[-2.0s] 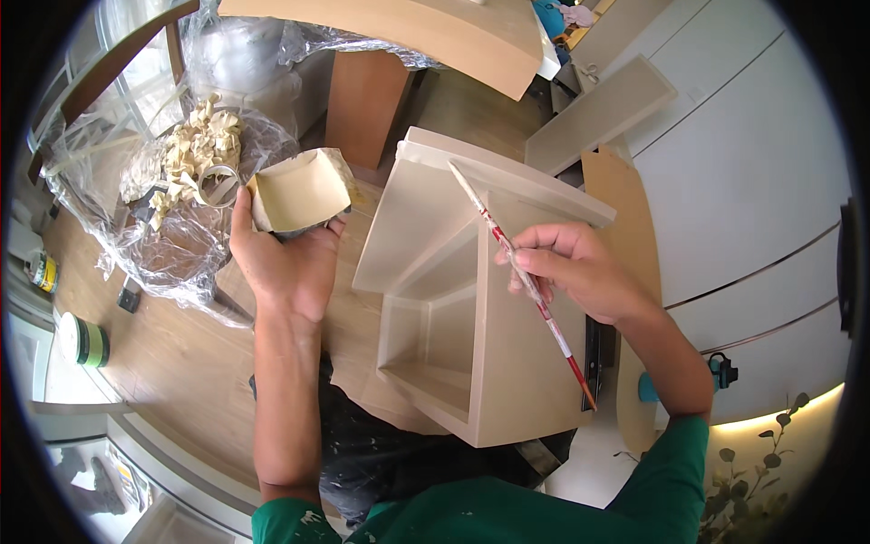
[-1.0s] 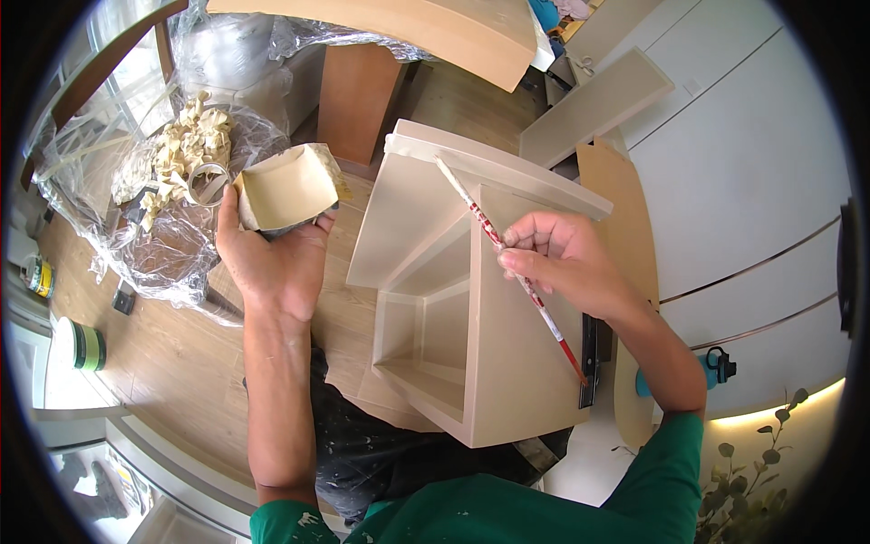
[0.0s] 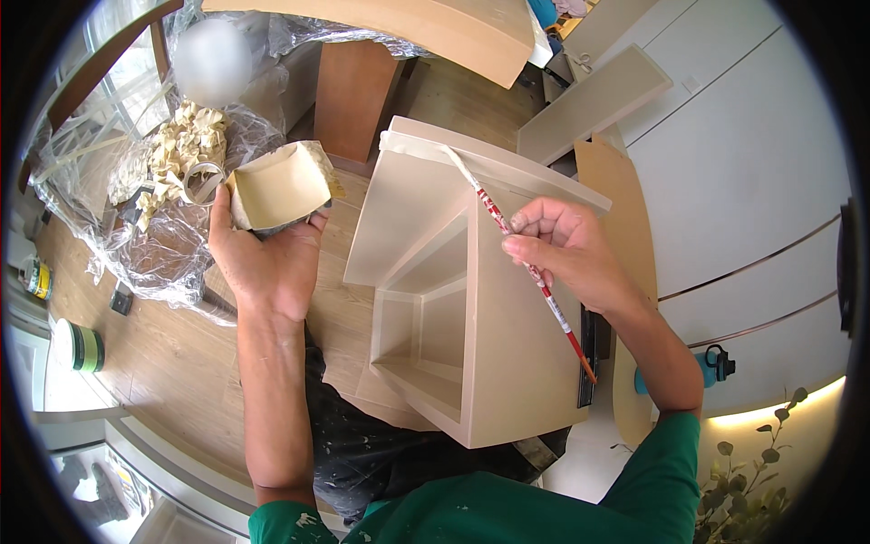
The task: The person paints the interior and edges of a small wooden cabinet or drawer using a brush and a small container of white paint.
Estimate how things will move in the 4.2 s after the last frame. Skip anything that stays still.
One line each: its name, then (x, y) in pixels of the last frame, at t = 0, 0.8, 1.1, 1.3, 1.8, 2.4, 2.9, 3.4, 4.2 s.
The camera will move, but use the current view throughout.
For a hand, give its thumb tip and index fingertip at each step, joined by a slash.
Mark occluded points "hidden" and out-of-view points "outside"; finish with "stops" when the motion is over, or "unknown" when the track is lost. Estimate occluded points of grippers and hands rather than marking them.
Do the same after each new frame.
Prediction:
thin red and white paintbrush: (525, 254) (539, 257) (548, 260) (563, 265) (516, 231) (527, 230) (535, 232) (547, 237) (523, 241)
right hand: (507, 242)/(510, 236) (523, 244)/(526, 240) (535, 248)/(537, 242) (550, 256)/(554, 249) (511, 250)/(523, 229) (517, 240)/(533, 226) (526, 242)/(540, 227) (538, 245)/(552, 232) (517, 254)/(531, 235)

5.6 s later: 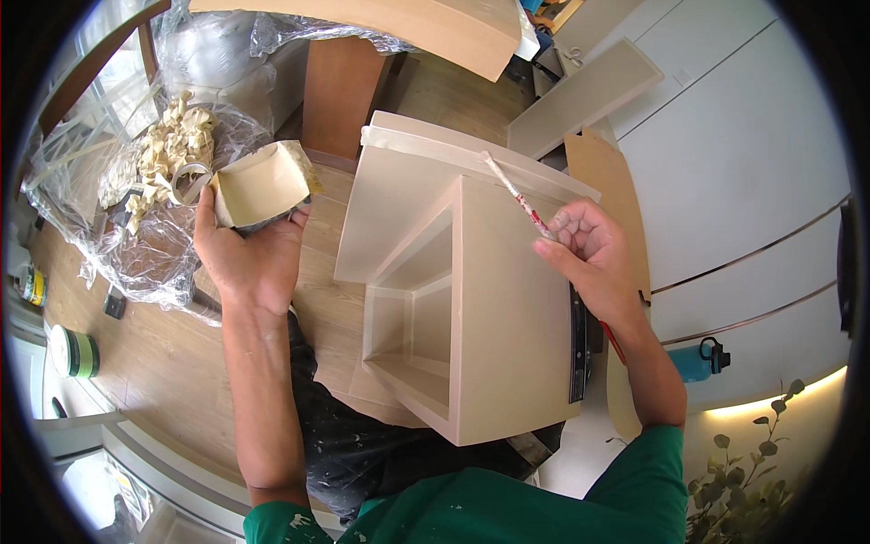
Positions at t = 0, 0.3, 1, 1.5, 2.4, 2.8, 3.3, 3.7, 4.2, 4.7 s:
thin red and white paintbrush: (548, 235) (568, 263) (549, 246) (553, 214) (461, 168) (500, 175) (492, 253) (468, 247) (489, 245) (481, 247)
small paper paint container: (262, 185) (263, 186) (256, 187) (300, 191) (299, 192) (302, 191) (290, 190) (280, 188) (287, 187) (279, 187)
left hand: (214, 188)/(246, 156) (214, 188)/(246, 158) (210, 190)/(244, 155) (237, 184)/(284, 154) (237, 186)/(286, 155) (238, 187)/(284, 155) (234, 188)/(273, 154) (227, 189)/(265, 157) stops
right hand: (540, 244)/(552, 229) (557, 273)/(571, 258) (541, 257)/(555, 243) (562, 231)/(577, 219) (472, 172)/(468, 173) (496, 182)/(497, 184) (480, 246)/(470, 244) (454, 229)/(441, 231) (474, 228)/(463, 233) (464, 229)/(453, 233)

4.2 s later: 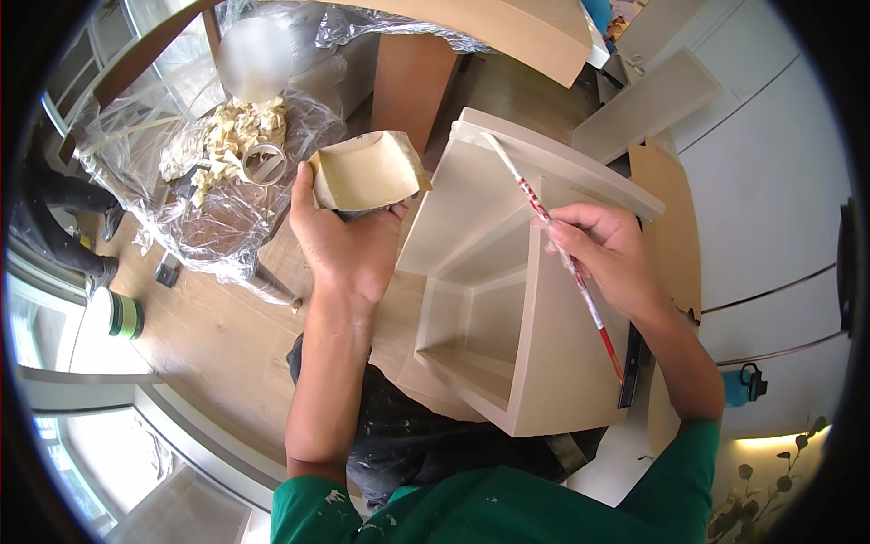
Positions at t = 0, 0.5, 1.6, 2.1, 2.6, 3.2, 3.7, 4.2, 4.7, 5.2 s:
thin red and white paintbrush: (560, 245) (553, 245) (543, 239) (556, 240) (586, 256) (550, 228) (555, 223) (569, 232) (583, 238) (559, 234)
right hand: (548, 227)/(536, 231) (539, 226)/(527, 230) (529, 215)/(516, 222) (544, 220)/(532, 227) (575, 242)/(567, 242) (532, 233)/(544, 217) (532, 220)/(545, 207) (544, 223)/(559, 211) (561, 231)/(576, 220) (537, 235)/(553, 222)

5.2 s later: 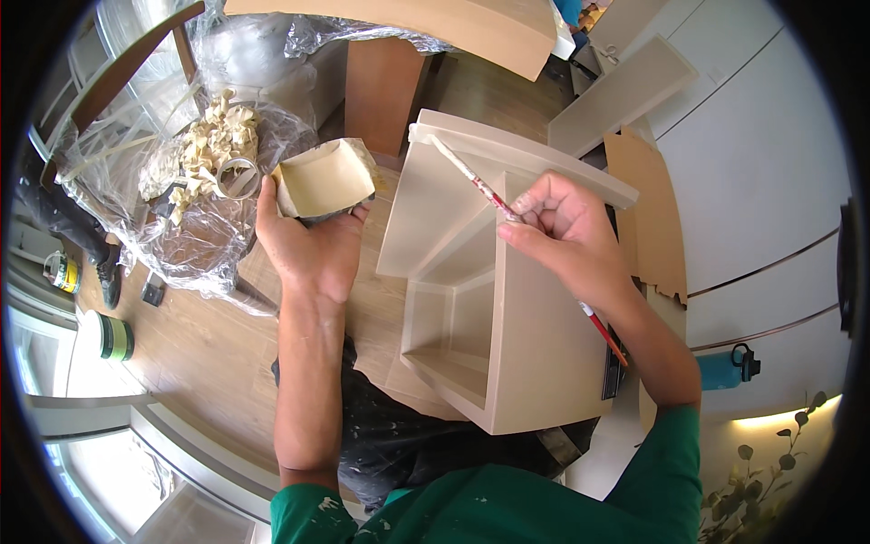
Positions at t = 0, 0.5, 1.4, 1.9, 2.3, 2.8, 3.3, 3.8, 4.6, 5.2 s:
thin red and white paintbrush: (527, 230) (560, 236) (517, 344) (300, 311) (301, 314) (308, 324) (318, 333) (334, 332) (336, 317) (320, 319)
small paper paint container: (325, 180) (320, 181) (363, 245) (262, 214) (270, 229) (272, 232) (274, 236) (281, 234) (284, 231) (278, 236)
left hand: (273, 180)/(309, 151) (269, 180)/(305, 151) (291, 233)/(361, 176) (232, 220)/(247, 188) (242, 230)/(261, 206) (265, 237)/(253, 213) (233, 243)/(252, 212) stops
right hand: (505, 232)/(521, 218) (537, 231)/(552, 222) (453, 296)/(468, 278) (647, 234)/(644, 196) (646, 242)/(629, 200) (640, 236)/(610, 194) (608, 218)/(563, 173) (562, 192)/(503, 149) (402, 63)/(408, 16) (470, 141)/(469, 69)

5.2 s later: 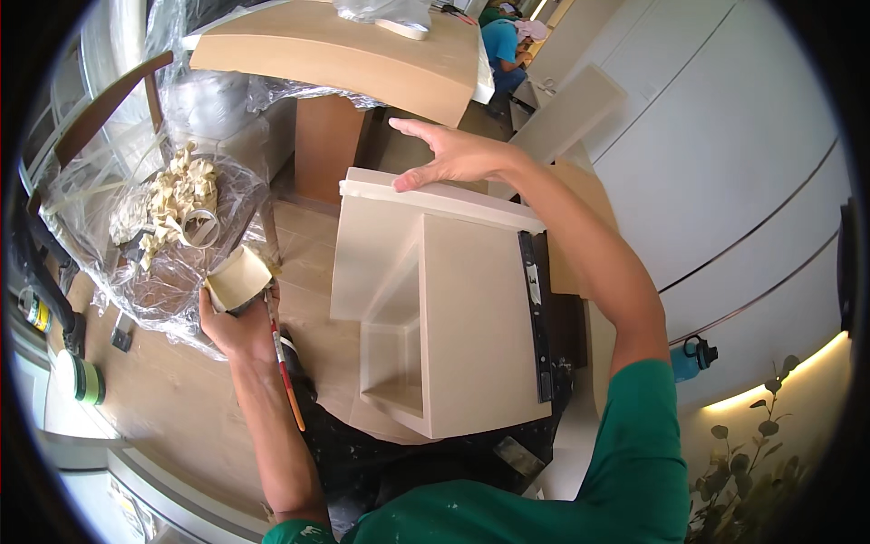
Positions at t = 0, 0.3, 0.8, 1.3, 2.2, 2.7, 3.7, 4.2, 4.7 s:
thin red and white paintbrush: (279, 354) (275, 360) (270, 346) (307, 421) (249, 423) (273, 428) (278, 394) (264, 397) (271, 393)
small paper paint container: (239, 279) (238, 278) (239, 276) (270, 309) (210, 356) (226, 356) (224, 334) (220, 342) (223, 330)
strip of masking tape: (439, 204) (439, 204) (439, 204) (439, 204) (439, 202) (454, 210) (160, 151) (196, 170) hidden
left hand: (205, 284)/(221, 258) (209, 281)/(226, 257) (212, 278)/(229, 256) (230, 305)/(258, 279) (206, 360)/(202, 332) (191, 363)/(210, 333) (188, 351)/(202, 316) (184, 351)/(202, 320) (186, 341)/(201, 312)
right hand: (394, 189)/(398, 123) (475, 208)/(471, 150) (575, 236)/(572, 199) (557, 415)/(569, 378) (524, 228)/(543, 219) (463, 320)/(488, 316) (158, 146)/(148, 132) (196, 190)/(202, 181) (182, 187)/(185, 158)

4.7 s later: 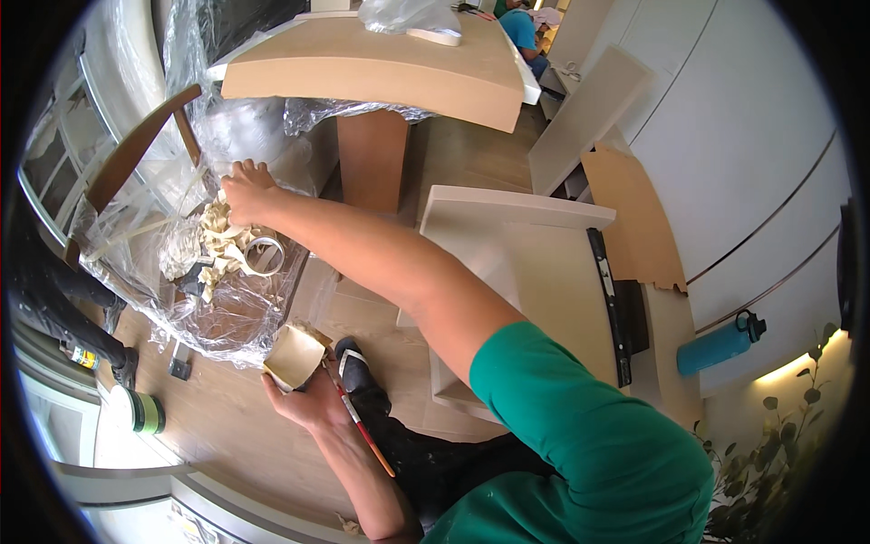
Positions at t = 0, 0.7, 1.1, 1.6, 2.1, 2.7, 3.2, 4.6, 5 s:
thin red and white paintbrush: (352, 411) (368, 387) (433, 329) (641, 265) (671, 248) (683, 359) (686, 351) (644, 302) (630, 220)
small paper paint container: (295, 356) (286, 308) (256, 312) (223, 301) (232, 304) (233, 317) stops
beige wooden drawer: (523, 279) (523, 279) (523, 279) (523, 279) (523, 279) (512, 308) (528, 302) (572, 278) (534, 281)
left hand: (259, 373)/(270, 343) (241, 339)/(261, 293) (221, 341)/(231, 291) (195, 321)/(200, 308) (208, 313)/(188, 318) (417, 254)/(361, 210) (443, 261)/(402, 228) (470, 300)/(448, 292) (450, 297)/(428, 299)
right hand: (227, 222)/(225, 193) (361, 380)/(379, 361) (431, 344)/(435, 318) (642, 319)/(657, 283) (664, 298)/(679, 264) (638, 371)/(648, 365) (651, 346)/(653, 347) (645, 313)/(659, 298) (627, 248)/(639, 232)

